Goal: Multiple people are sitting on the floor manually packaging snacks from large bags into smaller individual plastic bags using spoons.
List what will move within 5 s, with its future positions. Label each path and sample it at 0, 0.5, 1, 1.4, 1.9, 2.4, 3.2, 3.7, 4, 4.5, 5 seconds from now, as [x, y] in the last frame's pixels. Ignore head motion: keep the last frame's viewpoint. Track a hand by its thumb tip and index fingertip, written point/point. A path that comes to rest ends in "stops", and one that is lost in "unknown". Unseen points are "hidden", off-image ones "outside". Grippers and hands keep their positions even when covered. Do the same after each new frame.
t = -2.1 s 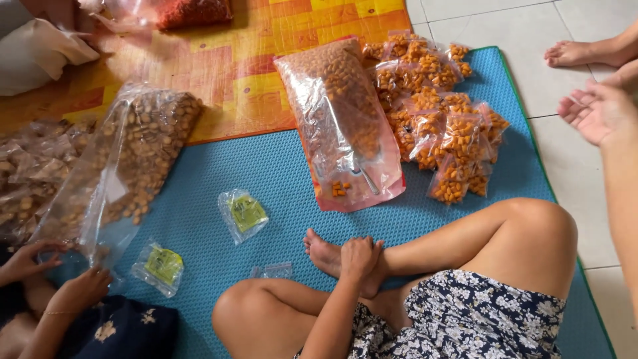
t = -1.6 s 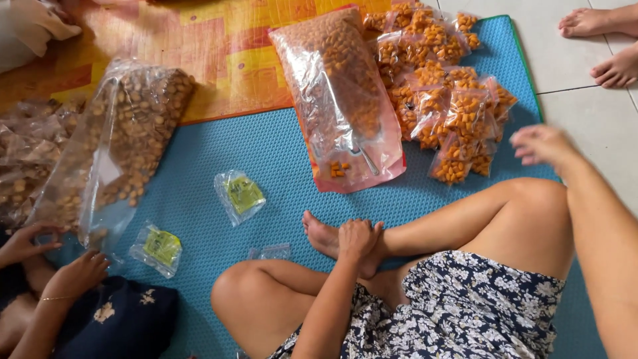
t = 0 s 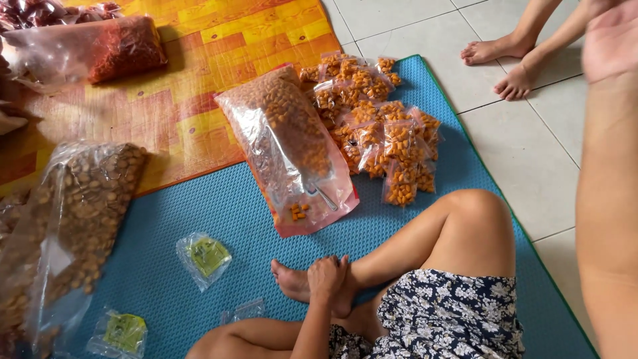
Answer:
stack of clear plastic bags: hidden hidden [434, 140] [256, 254] [226, 260] [184, 289] [181, 302] stops
small clear zip bag: hidden hidden hidden hidden [274, 235] [279, 215] [283, 189] [268, 219] [260, 237] [295, 217] [300, 215]
left hand: [345, 258]/[335, 266] [347, 257]/[336, 268] [344, 229]/[349, 221] [250, 259]/[253, 252] [209, 266]/[215, 260] [161, 290]/[165, 293] [276, 247]/[266, 238] [280, 240]/[273, 241] [284, 242]/[260, 233] [261, 251]/[260, 238] [265, 248]/[264, 241]

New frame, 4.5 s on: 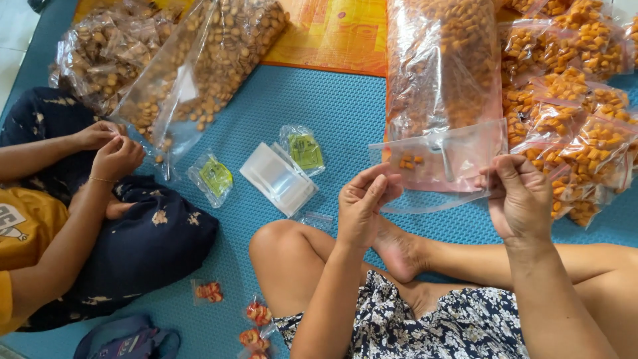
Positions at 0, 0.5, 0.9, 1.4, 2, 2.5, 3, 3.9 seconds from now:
small clear zip bag: [439, 167] [447, 168] [456, 164] [457, 163] [461, 165] [470, 172] [477, 175] [505, 147]
left hand: [383, 182]/[386, 167] [391, 183]/[393, 175] [387, 180]/[387, 176] [399, 184]/[388, 186] [408, 187]/[399, 191] [424, 192]/[414, 195] [429, 199]/[418, 203] [480, 208]/[483, 180]
right hand: [503, 164]/[501, 164] [514, 168]/[522, 150] [516, 169]/[525, 158] [524, 162]/[531, 163] [525, 158]/[543, 143] [529, 159]/[541, 151] [544, 159]/[553, 146] [485, 210]/[486, 192]

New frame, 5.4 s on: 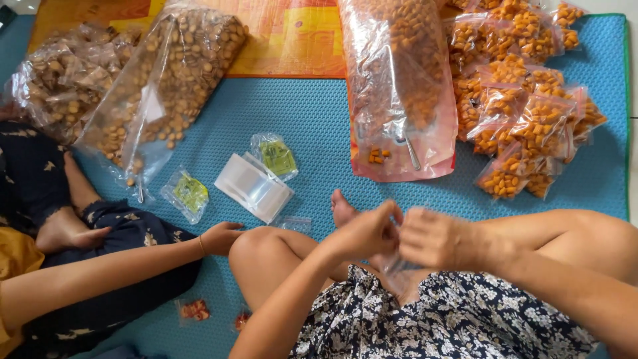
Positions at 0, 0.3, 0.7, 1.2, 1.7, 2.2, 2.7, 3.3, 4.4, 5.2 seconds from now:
small clear zip bag: [397, 257] [407, 288] [411, 306] [403, 299] [404, 288] [401, 275] [366, 238] [319, 206] [341, 198] [341, 199]
left hand: [394, 245]/[397, 220] [399, 306]/[402, 283] [408, 321]/[407, 304] [401, 305]/[407, 259] [402, 322]/[407, 252] [404, 310]/[406, 239] [370, 250]/[363, 204] [299, 185]/[291, 180] [356, 209]/[341, 175] [356, 202]/[339, 176]
right hand: [391, 246]/[407, 240] [380, 305]/[391, 299] unknown

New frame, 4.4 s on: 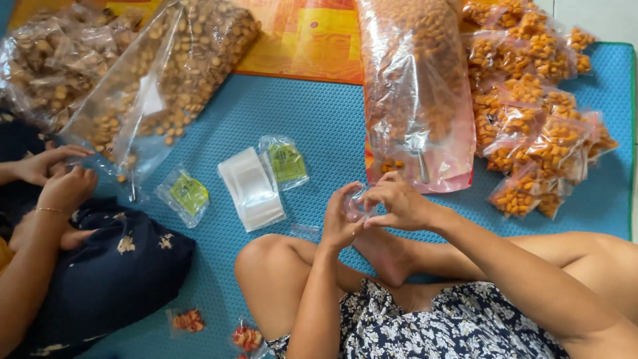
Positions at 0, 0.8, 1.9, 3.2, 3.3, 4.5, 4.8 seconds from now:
small clear zip bag: [359, 207] [357, 208] [347, 204] [388, 181] [390, 182] [360, 185] [371, 184]
metal spoon: [421, 160] [421, 160] [435, 156] [443, 169] [446, 170] [397, 173] [411, 170]
left hand: [371, 219]/[359, 183] [370, 211]/[354, 184] [376, 207]/[332, 177] [399, 194]/[384, 156] [399, 195]/[389, 155] [381, 191]/[349, 159] [390, 196]/[363, 158]
right hand: [364, 229]/[372, 213] [364, 195]/[358, 183] [438, 158]/[441, 164] [471, 183]/[460, 175] [479, 179]/[467, 174] [404, 182]/[400, 174] [423, 180]/[419, 171]

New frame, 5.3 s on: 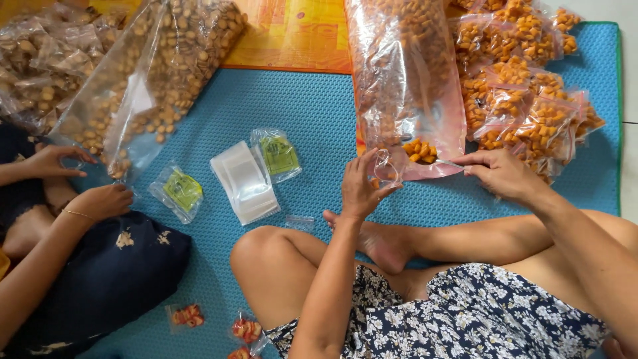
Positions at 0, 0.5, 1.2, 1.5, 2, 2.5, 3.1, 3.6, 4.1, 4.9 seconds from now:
small clear zip bag: [382, 177] [388, 181] [360, 187] [354, 181] [373, 179] [359, 177] [342, 178] [342, 178] [355, 180] [362, 182]
metal spoon: [439, 160] [419, 157] [382, 161] [397, 158] [426, 158] [425, 152] [409, 156] [410, 148] stops
left hand: [401, 188]/[377, 149] [414, 187]/[382, 148] [360, 184]/[352, 146] [369, 184]/[348, 149] [392, 184]/[368, 145] [385, 179]/[351, 145] [367, 179]/[332, 150] [367, 180]/[332, 151] [377, 188]/[350, 155] [381, 192]/[358, 148]
right hand: [471, 172]/[454, 162] [447, 168]/[442, 170] [395, 170]/[390, 163] [415, 169]/[409, 161] [459, 164]/[442, 156] [452, 168]/[448, 164] [396, 207]/[399, 194] [398, 179]/[390, 175] [356, 174]/[355, 159] [391, 156]/[370, 150]

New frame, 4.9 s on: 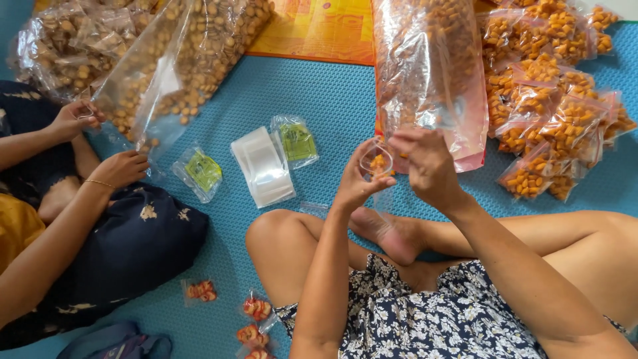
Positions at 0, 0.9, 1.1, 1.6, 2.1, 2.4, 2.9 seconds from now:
small clear zip bag: [378, 175] [371, 202] [385, 204] [418, 193] [415, 186] [420, 185] [430, 182]
left hand: [397, 186]/[376, 141] [357, 214]/[392, 157] [372, 213]/[403, 168] [406, 160]/[412, 145] [402, 138]/[406, 143] [415, 142]/[413, 148] [422, 135]/[420, 147]
right hand: [408, 148]/[387, 141] [400, 155]/[395, 141] [407, 168]/[385, 172] [456, 150]/[443, 140] [441, 147]/[441, 142] [443, 142]/[440, 140] [441, 145]/[440, 146]

